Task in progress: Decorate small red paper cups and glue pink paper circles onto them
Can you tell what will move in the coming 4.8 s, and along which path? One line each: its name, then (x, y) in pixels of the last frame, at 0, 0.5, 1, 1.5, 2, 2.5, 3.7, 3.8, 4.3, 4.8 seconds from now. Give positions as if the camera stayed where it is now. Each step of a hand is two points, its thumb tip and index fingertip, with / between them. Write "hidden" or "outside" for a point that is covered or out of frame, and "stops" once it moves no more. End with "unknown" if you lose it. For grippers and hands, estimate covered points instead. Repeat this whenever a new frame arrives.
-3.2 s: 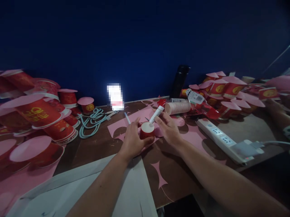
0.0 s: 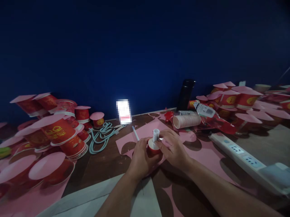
white glue stick: (156, 136) (161, 131) (157, 129) (155, 130) (152, 135) (155, 137) (153, 141) (153, 140) (153, 140) (167, 133)
right hand: (158, 141)/(155, 137) (160, 136)/(159, 131) (157, 134)/(156, 129) (156, 135)/(155, 130) (152, 140)/(150, 135) (156, 145)/(154, 140) (154, 146)/(151, 141) (153, 145)/(150, 140) (154, 145)/(152, 141) (166, 136)/(166, 131)

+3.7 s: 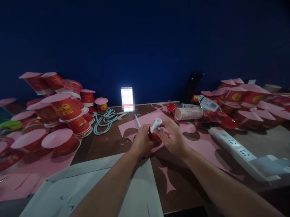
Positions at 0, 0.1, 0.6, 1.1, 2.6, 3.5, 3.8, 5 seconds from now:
white glue stick: (156, 125) (156, 125) (156, 125) (170, 119) (162, 126) (162, 126) (163, 127) (169, 125)
right hand: (156, 130)/(154, 126) (155, 129)/(153, 125) (156, 130)/(155, 125) (169, 122)/(169, 118) (167, 125)/(167, 124) (169, 124)/(166, 121) (170, 124)/(169, 124) (166, 126)/(164, 123)

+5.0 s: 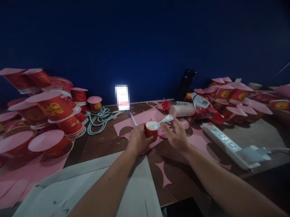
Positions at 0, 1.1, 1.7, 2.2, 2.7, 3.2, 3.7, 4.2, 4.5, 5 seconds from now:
white glue stick: (164, 122) (161, 124) (154, 124) (171, 114) (166, 114) (166, 113) (169, 112) (158, 118) (155, 118) (153, 118)
left hand: (155, 135)/(150, 128) (156, 136)/(150, 128) (155, 137)/(151, 129) (134, 118)/(132, 107) (129, 110)/(126, 99) (130, 107)/(126, 96) (160, 131)/(144, 117) (158, 133)/(151, 125) (157, 133)/(151, 126) (157, 134)/(151, 128)
right hand: (162, 123)/(160, 120) (158, 126)/(156, 120) (152, 128)/(150, 121) (173, 112)/(169, 110) (167, 112)/(164, 113) (166, 112)/(164, 113) (169, 112)/(167, 109) (158, 120)/(156, 112) (155, 120)/(152, 114) (152, 120)/(150, 111)

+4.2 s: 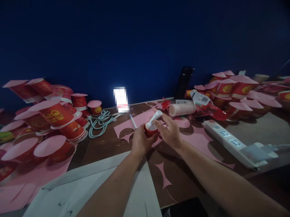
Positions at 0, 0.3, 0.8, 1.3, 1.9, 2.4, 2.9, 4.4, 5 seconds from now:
white glue stick: (155, 119) (152, 119) (150, 119) (152, 119) (174, 110) (168, 118) (165, 120) hidden hidden
pink paper circle: (164, 131) (164, 131) (164, 131) (164, 131) (164, 131) (164, 131) (165, 131) (153, 125) (152, 126)
left hand: (157, 134)/(149, 126) (156, 134)/(150, 127) (155, 134)/(150, 129) (156, 134)/(149, 127) (158, 133)/(150, 126) (158, 133)/(150, 126) (158, 133)/(151, 126) (143, 122)/(142, 133) (141, 120)/(143, 129)
right hand: (154, 121)/(152, 113) (151, 122)/(149, 115) (149, 122)/(147, 112) (151, 120)/(150, 110) (174, 106)/(171, 111) (167, 117)/(168, 122) (172, 123)/(172, 123) (160, 123)/(158, 120) (159, 124)/(157, 122)

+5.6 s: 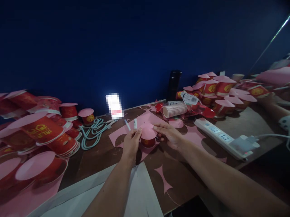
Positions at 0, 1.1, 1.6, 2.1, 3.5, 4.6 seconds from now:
pink paper circle: (148, 131) (146, 131) (146, 132) (146, 133) (146, 134) (143, 135)
left hand: (142, 128)/(142, 134) (141, 129)/(141, 132) (140, 130)/(144, 126) (140, 131)/(144, 126) (140, 130)/(144, 126) (147, 133)/(145, 126)
right hand: (153, 128)/(153, 127) (152, 128)/(154, 129) (153, 127)/(149, 123) (154, 128)/(145, 125) (153, 128)/(145, 125) (150, 135)/(146, 126)

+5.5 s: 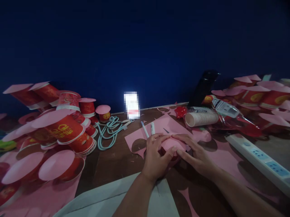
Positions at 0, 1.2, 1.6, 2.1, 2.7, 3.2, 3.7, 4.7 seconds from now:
left hand: (173, 148)/(170, 136) (173, 148)/(170, 136) (173, 148)/(170, 136) (173, 148)/(170, 136) (171, 149)/(169, 134) (171, 149)/(170, 134) (173, 150)/(165, 131) (177, 155)/(154, 128)
right hand: (178, 150)/(174, 137) (184, 144)/(175, 136) (183, 143)/(174, 136) (182, 142)/(174, 137) (183, 145)/(176, 134) (181, 146)/(174, 135) (184, 147)/(178, 132) (193, 140)/(188, 129)

